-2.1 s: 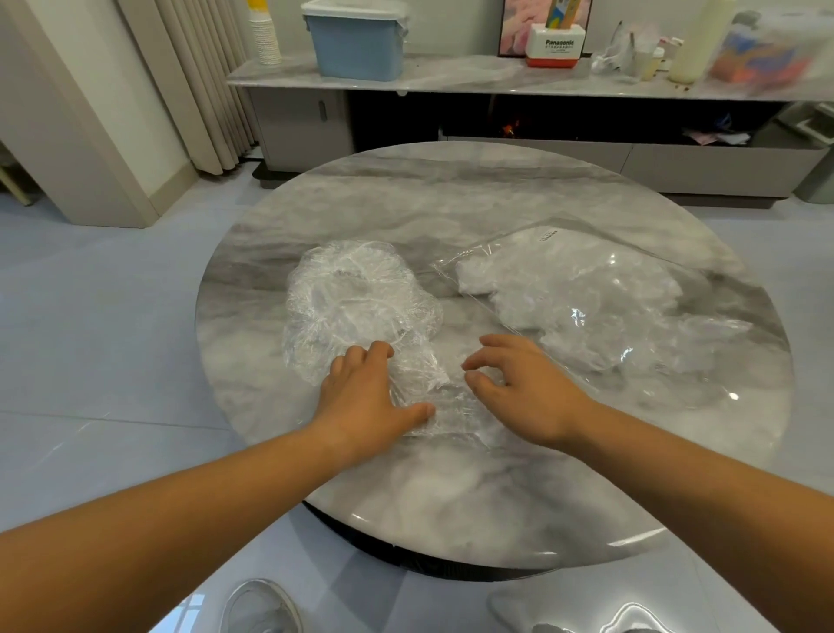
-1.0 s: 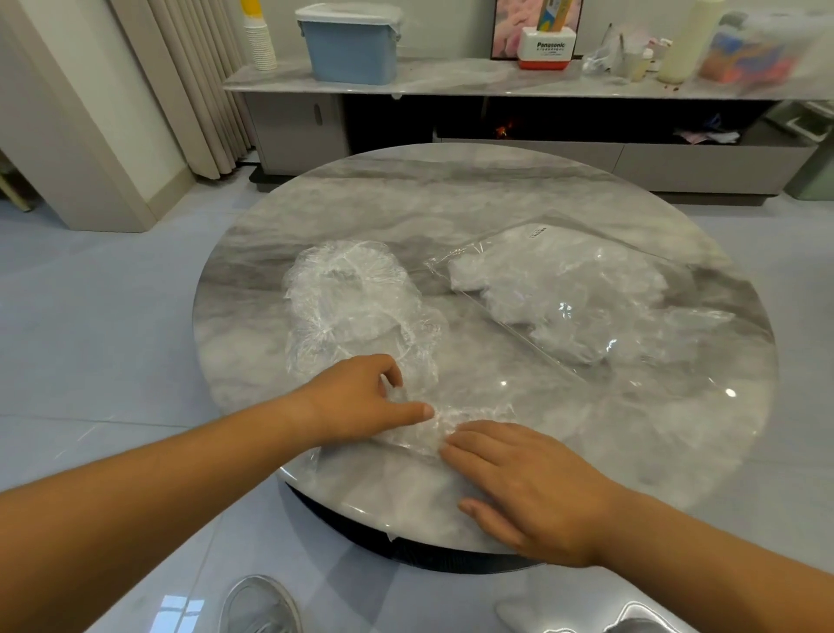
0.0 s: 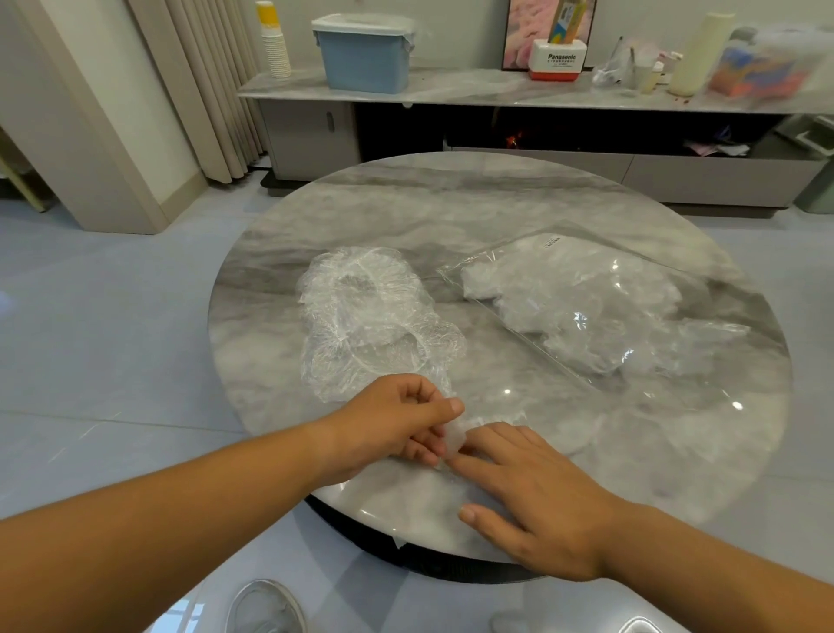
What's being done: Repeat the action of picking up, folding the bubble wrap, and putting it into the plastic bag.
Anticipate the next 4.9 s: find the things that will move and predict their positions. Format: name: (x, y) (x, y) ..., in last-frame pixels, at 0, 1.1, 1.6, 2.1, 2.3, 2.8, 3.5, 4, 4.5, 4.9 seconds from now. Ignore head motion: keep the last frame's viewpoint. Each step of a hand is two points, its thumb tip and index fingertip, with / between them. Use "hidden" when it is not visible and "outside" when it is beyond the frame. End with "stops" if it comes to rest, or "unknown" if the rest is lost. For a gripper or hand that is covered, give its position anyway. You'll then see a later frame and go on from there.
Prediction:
clear crinkled plastic wrap cover: (467, 431) (484, 463) (495, 409) (499, 436) (491, 428) (502, 401) (762, 337) (679, 340) (615, 307) (562, 282)
large clear plastic bag: (584, 304) (584, 304) (584, 304) (584, 304) (584, 304) (584, 304) (584, 304) (584, 301) (558, 299) (537, 299)
left hand: (462, 405)/(446, 417) (487, 450)/(472, 428) (479, 400)/(481, 389) (489, 425)/(493, 404) (473, 400)/(498, 401) (494, 387)/(491, 366) (670, 332)/(670, 320) (697, 419)/(648, 360) (661, 399)/(599, 328) (648, 409)/(599, 326)
right hand: (461, 508)/(442, 467) (518, 556)/(495, 510) (553, 412)/(535, 401) (537, 438)/(504, 417) (528, 489)/(501, 440) (565, 426)/(523, 408) outside/(783, 334) (775, 305)/(672, 330) (711, 262)/(604, 289) (660, 214)/(563, 262)

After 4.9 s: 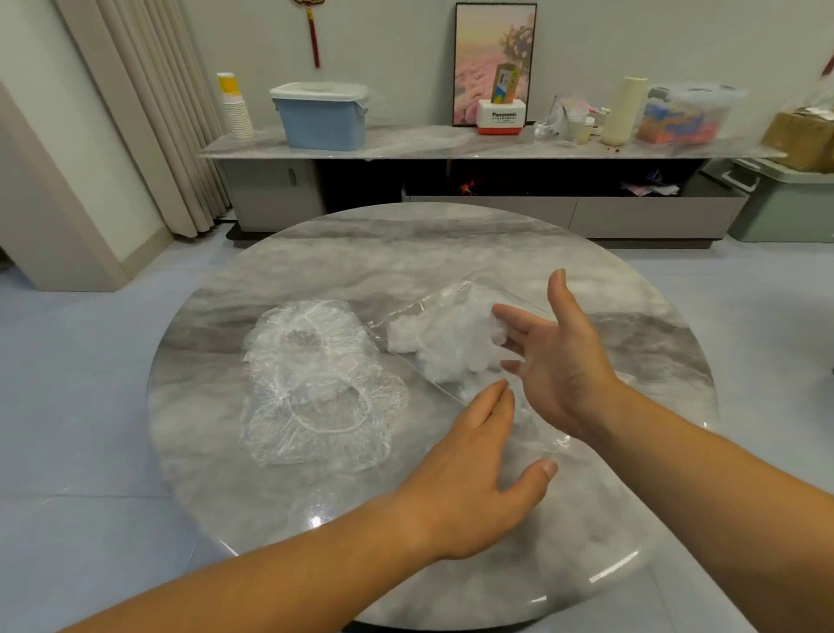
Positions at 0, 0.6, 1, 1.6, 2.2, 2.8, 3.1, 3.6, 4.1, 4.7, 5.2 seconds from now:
clear crinkled plastic wrap cover: (323, 412) (323, 412) (323, 412) (323, 412) (333, 417) (380, 453) (383, 454) (379, 462) (372, 464) (367, 484) (377, 489)
large clear plastic bag: (472, 346) (469, 348) (467, 344) (491, 335) (497, 348) stops
left hand: (554, 457)/(513, 375) (520, 454)/(495, 380) (509, 447)/(487, 377) (456, 436)/(451, 390) (313, 511)/(324, 484) (353, 495)/(360, 481) (352, 468)/(352, 457) (355, 470)/(334, 450) (364, 467)/(327, 385) (348, 491)/(336, 413) (341, 492)/(311, 463)
right hand: (550, 272)/(483, 313) (546, 273)/(500, 310) (537, 277)/(493, 302) (476, 387)/(468, 403) (366, 499)/(369, 475) (426, 492)/(415, 482) (414, 494)/(399, 458) (400, 471)/(394, 448) (367, 433)/(375, 449) (378, 532)/(373, 510) (408, 538)/(401, 512)

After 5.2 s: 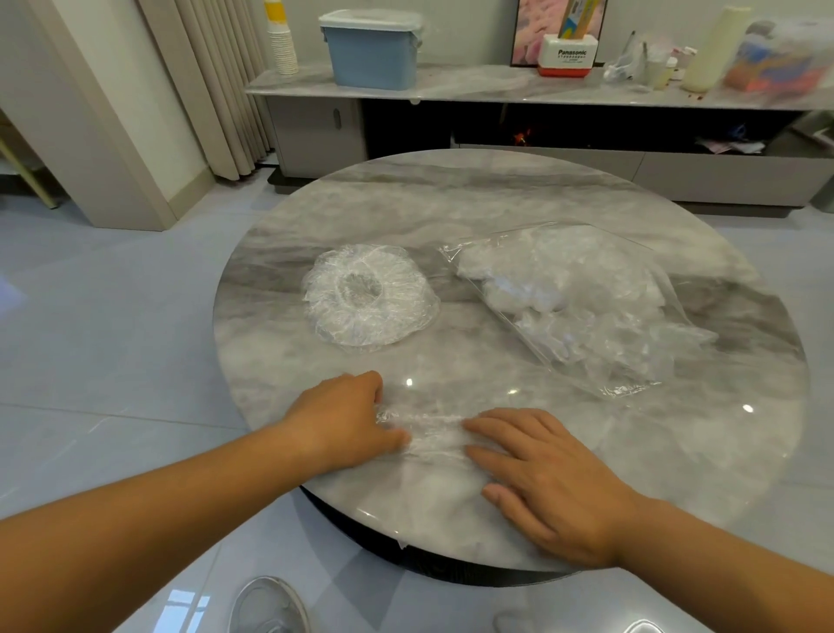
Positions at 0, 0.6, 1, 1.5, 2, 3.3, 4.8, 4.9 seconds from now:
clear crinkled plastic wrap cover: (440, 435) (448, 425) (437, 429) (425, 434) (414, 427) (468, 432) (477, 437) (486, 421)
left hand: (410, 433)/(380, 404) (413, 431)/(375, 422) (416, 429)/(384, 408) (416, 431)/(378, 421) (401, 415)/(366, 412) (472, 414)/(460, 385) (492, 404)/(498, 423) (487, 405)/(493, 399)
right hand: (484, 482)/(470, 457) (506, 405)/(494, 426) (478, 473)/(480, 452) (460, 462)/(449, 414) (432, 488)/(416, 439) (491, 503)/(484, 475) (508, 497)/(489, 409) (521, 472)/(502, 398)

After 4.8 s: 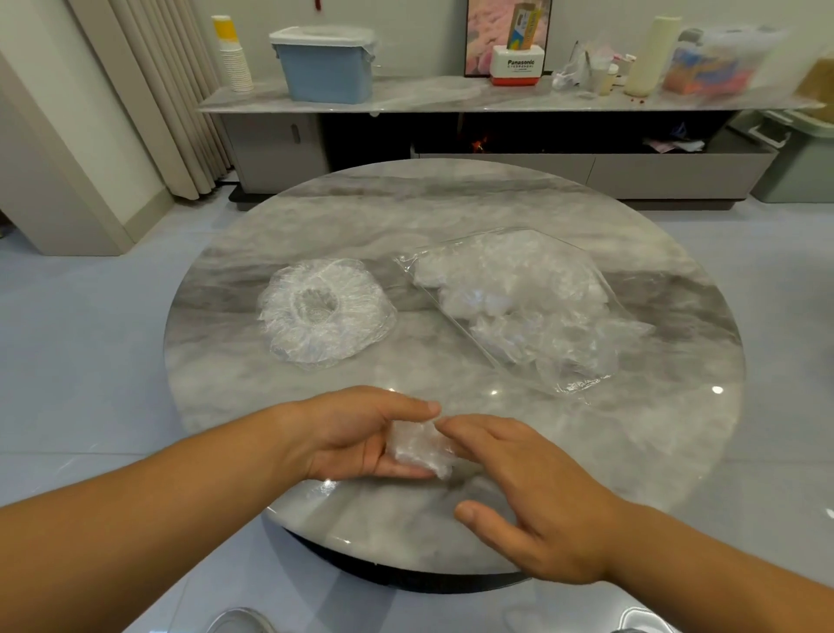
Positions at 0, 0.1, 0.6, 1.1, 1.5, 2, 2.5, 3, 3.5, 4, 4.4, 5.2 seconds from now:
clear crinkled plastic wrap cover: (422, 446) (430, 429) (544, 347) (595, 332) (546, 334) (488, 292) (484, 286) (484, 286) hidden hidden hidden hidden
clear crinkled plastic wrap cover: (325, 309) (325, 309) (325, 309) (325, 309) (325, 309) (325, 309) (325, 309) (325, 309) (323, 307) (393, 378) (406, 388) (428, 410)
large clear plastic bag: (525, 305) (525, 305) (525, 305) (531, 295) (521, 297) (507, 292) (503, 296) (524, 302) stops
left hand: (442, 411)/(452, 429) (439, 412)/(447, 406) (530, 334)/(523, 309) (582, 369)/(549, 322) (543, 391)/(512, 382) (537, 423)/(510, 402) (520, 413)/(509, 348) (373, 362)/(365, 339) (324, 358)/(315, 339) (397, 522)/(407, 478) (413, 493)/(437, 457) (388, 423)/(377, 425)
right hand: (455, 504)/(435, 417) (465, 478)/(448, 404) (621, 318)/(550, 355) (675, 292)/(588, 318) (601, 312)/(532, 332) (523, 238)/(477, 279) (532, 276)/(518, 284) (464, 365)/(459, 376) (425, 396)/(428, 363) (466, 486)/(454, 462) (459, 509)/(440, 493) (459, 452)/(442, 438)

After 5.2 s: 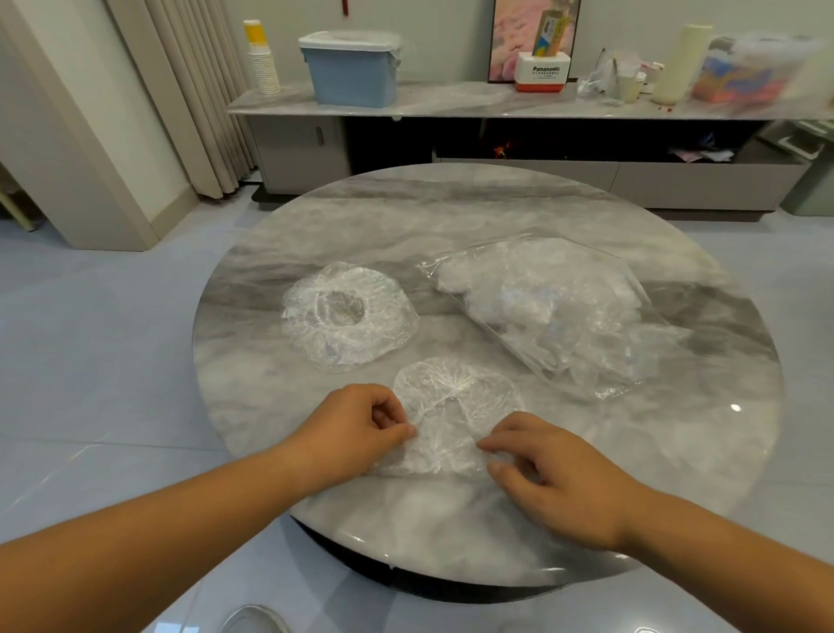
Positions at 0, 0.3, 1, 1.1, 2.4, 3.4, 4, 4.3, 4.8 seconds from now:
clear crinkled plastic wrap cover: (452, 415) (452, 415) (454, 431) (447, 441) (444, 447) (483, 452) (465, 406) (476, 422) (463, 442)
left hand: (414, 427)/(402, 428) (428, 429)/(401, 412) (432, 428)/(394, 380) (433, 428)/(393, 381) (445, 429)/(419, 427) (479, 428)/(462, 400) (466, 408)/(472, 400) (476, 430)/(493, 413) (472, 393)/(495, 440)
right hand: (487, 460)/(468, 444) (486, 460)/(475, 458) (448, 376)/(443, 381) (447, 403)/(443, 402) (449, 520)/(429, 475) (489, 552)/(475, 506) (514, 450)/(499, 423) (544, 386)/(495, 397) (493, 504)/(473, 460)

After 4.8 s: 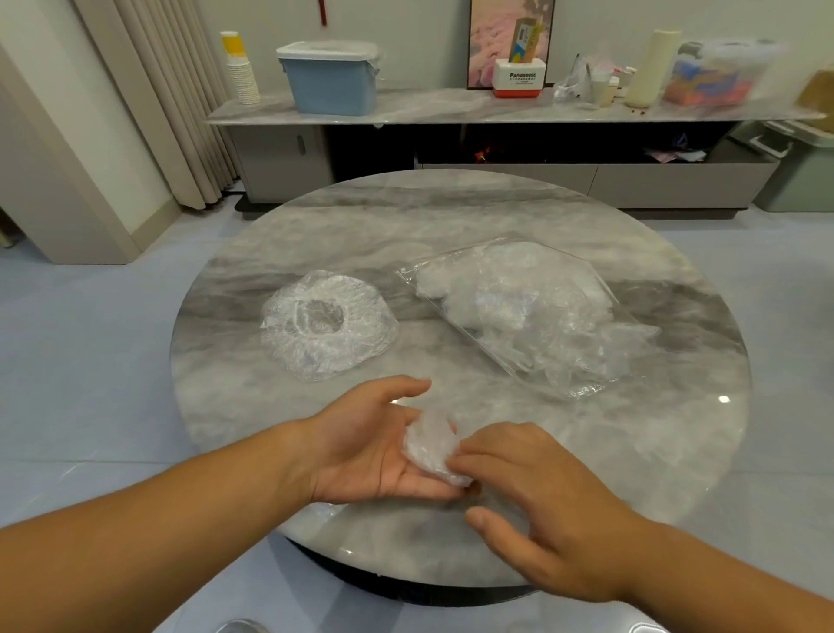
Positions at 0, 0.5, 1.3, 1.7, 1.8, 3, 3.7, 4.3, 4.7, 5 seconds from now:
clear crinkled plastic wrap cover: (437, 446) (483, 372) (585, 320) (528, 311) (521, 307) (472, 301) hidden hidden hidden hidden
clear crinkled plastic wrap cover: (328, 322) (328, 322) (328, 322) (328, 322) (328, 322) (328, 322) (325, 321) (380, 392) (386, 405) (404, 412)
large clear plastic bag: (528, 313) (528, 313) (531, 301) (514, 301) (510, 300) (489, 297) (496, 306) stops
left hand: (444, 398)/(469, 443) (475, 365)/(487, 341) (598, 368)/(552, 306) (559, 383)/(531, 363) (557, 385)/(524, 368) (513, 433)/(505, 342) (340, 387)/(318, 391) (389, 536)/(390, 493) (391, 522)/(416, 482) (393, 512)/(399, 416)
right hand: (464, 506)/(445, 463) (536, 382)/(507, 374) (671, 288)/(596, 314) (595, 265)/(529, 295) (582, 261)/(518, 292) (555, 269)/(529, 296) (413, 420)/(410, 380) (453, 508)/(444, 477) (457, 524)/(430, 485) (454, 506)/(432, 482)

